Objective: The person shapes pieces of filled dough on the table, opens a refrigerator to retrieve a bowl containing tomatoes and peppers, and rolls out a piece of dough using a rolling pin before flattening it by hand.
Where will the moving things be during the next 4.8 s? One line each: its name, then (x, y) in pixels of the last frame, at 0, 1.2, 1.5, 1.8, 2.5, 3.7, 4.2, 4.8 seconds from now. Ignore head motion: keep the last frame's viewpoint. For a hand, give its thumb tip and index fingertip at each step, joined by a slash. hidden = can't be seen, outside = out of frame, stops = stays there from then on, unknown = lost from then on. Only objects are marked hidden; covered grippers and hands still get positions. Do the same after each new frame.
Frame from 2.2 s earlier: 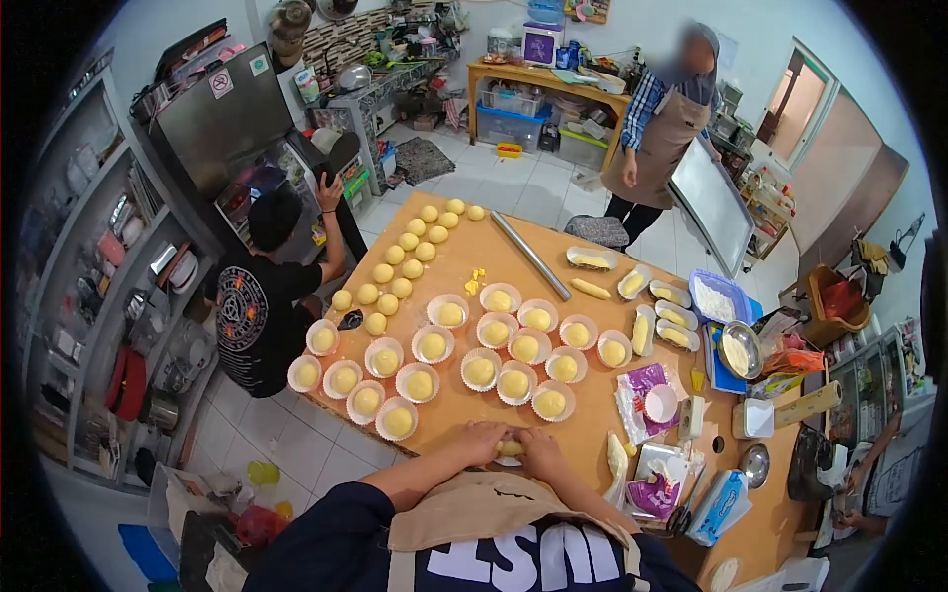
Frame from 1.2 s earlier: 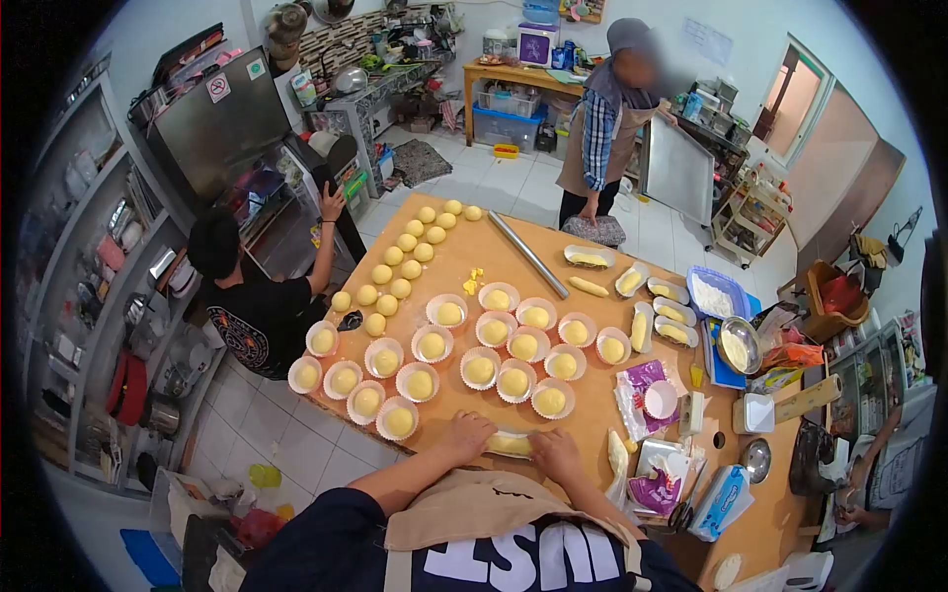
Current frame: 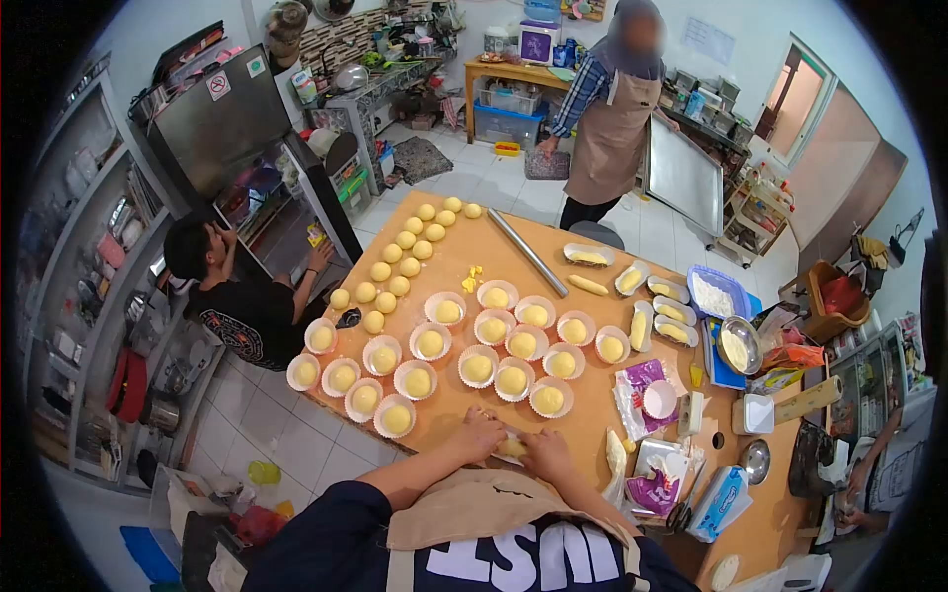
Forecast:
left hand: (491, 450)/(500, 440) (487, 443)/(492, 435) (481, 443)/(489, 436) (490, 446)/(500, 437) (493, 446)/(498, 437) (505, 448)/(512, 433) (497, 444)/(507, 434) (483, 436)/(480, 424)
right hand: (521, 461)/(523, 442) (533, 457)/(535, 439) (535, 459)/(538, 441) (535, 460)/(539, 445) (532, 454)/(539, 445) (532, 452)/(533, 435) (536, 453)/(537, 437) (545, 445)/(551, 438)

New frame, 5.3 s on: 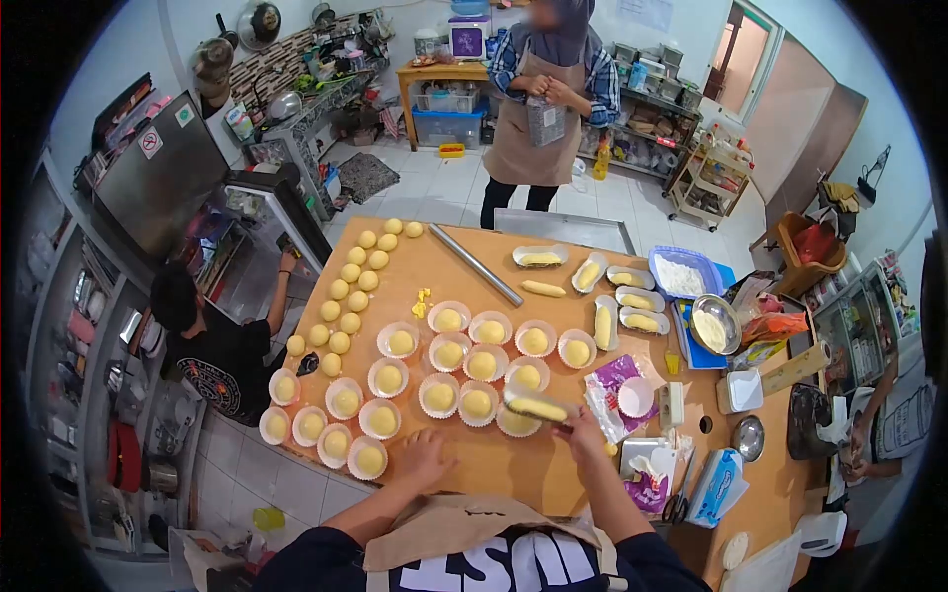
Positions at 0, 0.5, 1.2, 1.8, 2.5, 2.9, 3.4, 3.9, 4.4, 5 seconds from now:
oblong filled dough in paper liner: (538, 407) (556, 312) stops
oblong filled dough in paper liner: (641, 321) (641, 321) (643, 327) (666, 328) (496, 472) (496, 479) (489, 478) (490, 481) (493, 471) (494, 472)
left hand: (456, 457)/(448, 434) (447, 473)/(445, 447) (449, 472)/(447, 445) (447, 473)/(446, 446) (475, 469)/(477, 455) (481, 484)/(484, 477) (475, 488)/(482, 468) (476, 487)/(482, 476) (481, 482)/(488, 463) (478, 478)/(483, 467)
right hand: (569, 411)/(564, 406) (598, 304)/(599, 305) (660, 332)/(660, 341) (676, 340)/(676, 334) (523, 483)/(518, 461) (508, 491)/(502, 474) (500, 491)/(492, 468) (498, 488)/(494, 468) (500, 482)/(500, 465) (504, 481)/(506, 460)

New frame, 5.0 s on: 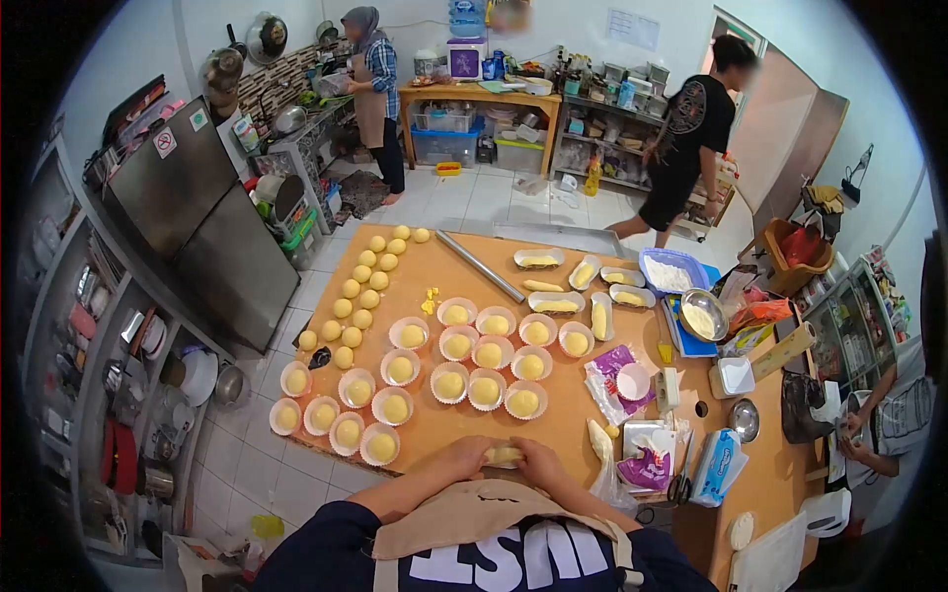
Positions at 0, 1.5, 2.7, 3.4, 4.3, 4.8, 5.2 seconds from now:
left hand: (488, 461)/(493, 450) (478, 454)/(480, 446) (491, 450)/(492, 442) (490, 443)/(493, 433) (483, 448)/(484, 445) (483, 447)/(485, 441) (478, 439)/(483, 435)
right hand: (514, 463)/(515, 442) (522, 459)/(521, 452) (523, 455)/(523, 450) (532, 452)/(530, 437) stops

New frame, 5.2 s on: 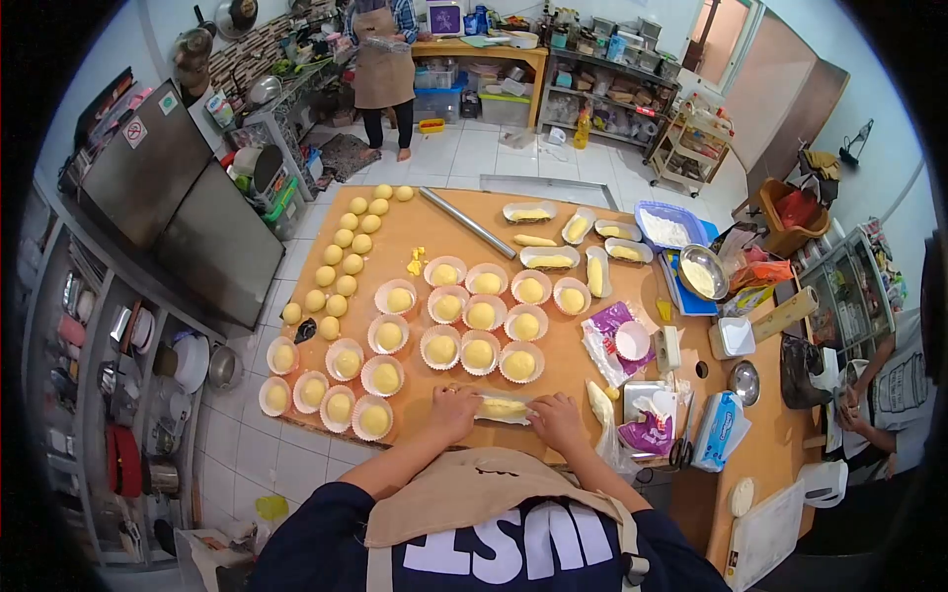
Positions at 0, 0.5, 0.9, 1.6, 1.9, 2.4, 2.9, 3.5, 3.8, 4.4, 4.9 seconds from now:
left hand: (473, 406)/(479, 401) (493, 405)/(490, 405) (486, 404)/(491, 403) (489, 414)/(494, 392) (485, 409)/(487, 391) (484, 414)/(489, 392) (478, 405)/(486, 390) (483, 408)/(491, 395) (478, 405)/(487, 392) (488, 407)/(492, 391) (487, 404)/(493, 385)
right hand: (530, 418)/(531, 408) (510, 412)/(511, 408) (514, 412)/(513, 408) (512, 414)/(516, 391) (512, 409)/(511, 393) (517, 415)/(509, 397) (514, 415)/(514, 395) stops

